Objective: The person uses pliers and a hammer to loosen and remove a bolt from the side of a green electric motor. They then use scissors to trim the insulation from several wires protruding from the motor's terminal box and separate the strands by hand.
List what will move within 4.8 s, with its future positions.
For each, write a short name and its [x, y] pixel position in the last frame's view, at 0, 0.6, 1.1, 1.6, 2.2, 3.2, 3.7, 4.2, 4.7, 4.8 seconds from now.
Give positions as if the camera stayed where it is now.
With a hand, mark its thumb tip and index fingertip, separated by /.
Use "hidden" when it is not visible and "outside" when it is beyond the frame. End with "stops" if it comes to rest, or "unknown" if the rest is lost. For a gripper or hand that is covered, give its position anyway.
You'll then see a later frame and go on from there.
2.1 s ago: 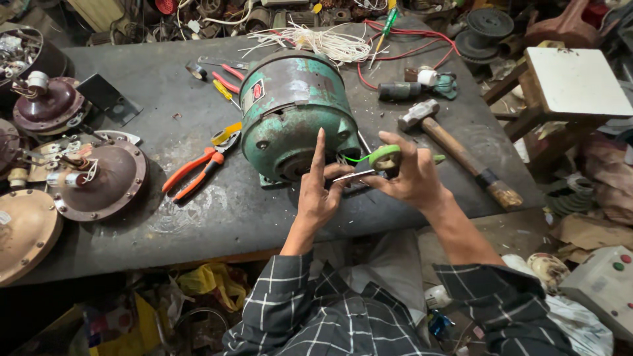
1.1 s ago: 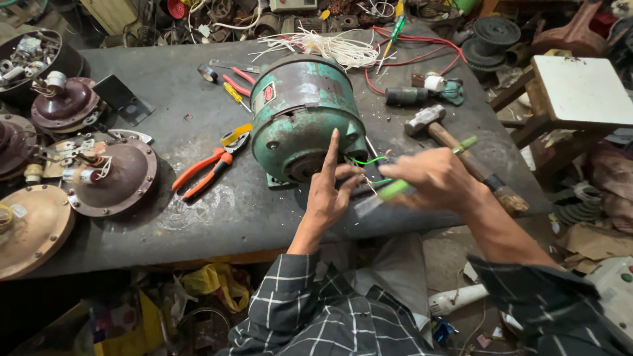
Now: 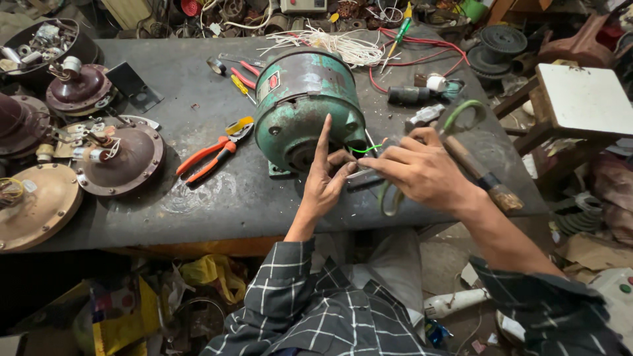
green-handled scissors: [415, 158] [408, 159] [407, 168] [438, 175] [395, 183] [380, 248] [353, 215] [352, 225] [346, 226] [358, 218]
white motor lead wires: [354, 162] [353, 161] [352, 161] [353, 159] [355, 159] [341, 160] [341, 165] stops
left hand: [353, 165]/[326, 117] [351, 166]/[322, 116] [353, 166]/[322, 118] [354, 165]/[320, 119] [354, 166]/[322, 120] [311, 178]/[294, 152] [313, 185]/[291, 162] [321, 189]/[304, 171] stops
right hand: [383, 174]/[363, 162] [377, 166]/[366, 156] [372, 173]/[362, 156] [405, 170]/[401, 157] [375, 169]/[371, 156] [368, 267]/[367, 217] [350, 213]/[339, 189] [352, 220]/[343, 194] stops

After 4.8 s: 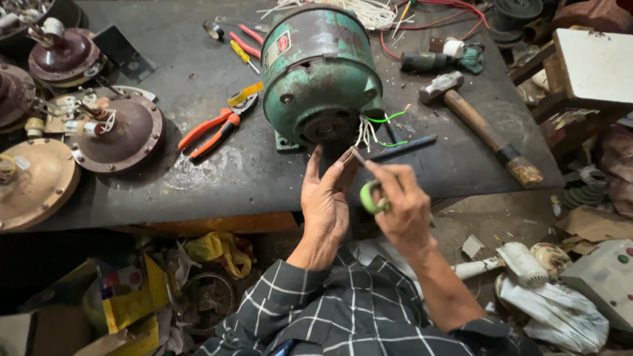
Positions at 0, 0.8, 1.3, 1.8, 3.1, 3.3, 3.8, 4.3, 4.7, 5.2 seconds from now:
green-handled scissors: [378, 193] [372, 198] [414, 189] [387, 151] [449, 140] [458, 114] [449, 114] [465, 158] [433, 160] [438, 180]
white motor lead wires: [360, 137] [360, 139] [359, 138] [365, 133] [367, 133] [368, 133] [366, 130] [372, 134] [370, 133] [376, 132]
left hand: [337, 165]/[319, 145] [336, 167]/[326, 148] [335, 167]/[318, 143] [353, 153]/[345, 138] [362, 136]/[354, 97] [364, 136]/[355, 97] [367, 134]/[356, 94] [368, 135]/[357, 95] stops
right hand: [374, 193]/[364, 165] [372, 198]/[362, 171] [392, 188]/[424, 162] [360, 150]/[397, 119] [436, 133]/[423, 114] [413, 148]/[388, 142] [399, 140]/[372, 137] [418, 160]/[401, 144] [391, 154]/[384, 135] [413, 167]/[415, 143]

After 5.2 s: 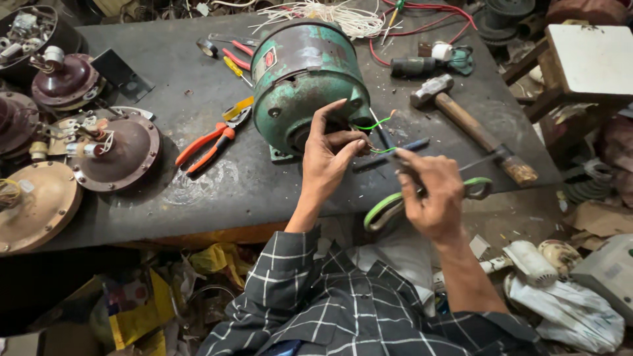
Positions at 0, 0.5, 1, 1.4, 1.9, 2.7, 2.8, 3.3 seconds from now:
green-handled scissors: [425, 185] [397, 181] [412, 200] [412, 190] [406, 154] [436, 165] [419, 150] [416, 205]
left hand: [361, 142]/[342, 103] [366, 142]/[341, 101] [365, 148]/[338, 106] [366, 152]/[336, 106] [363, 150]/[328, 107] [359, 149]/[324, 106] [359, 150]/[324, 107] [357, 153]/[318, 109]
right hand: [401, 173]/[400, 150] [387, 160]/[385, 142] [415, 179]/[415, 155] [407, 220]/[406, 157] [373, 154]/[426, 122] [396, 174]/[445, 129] [386, 162]/[429, 120] [395, 206]/[410, 187]

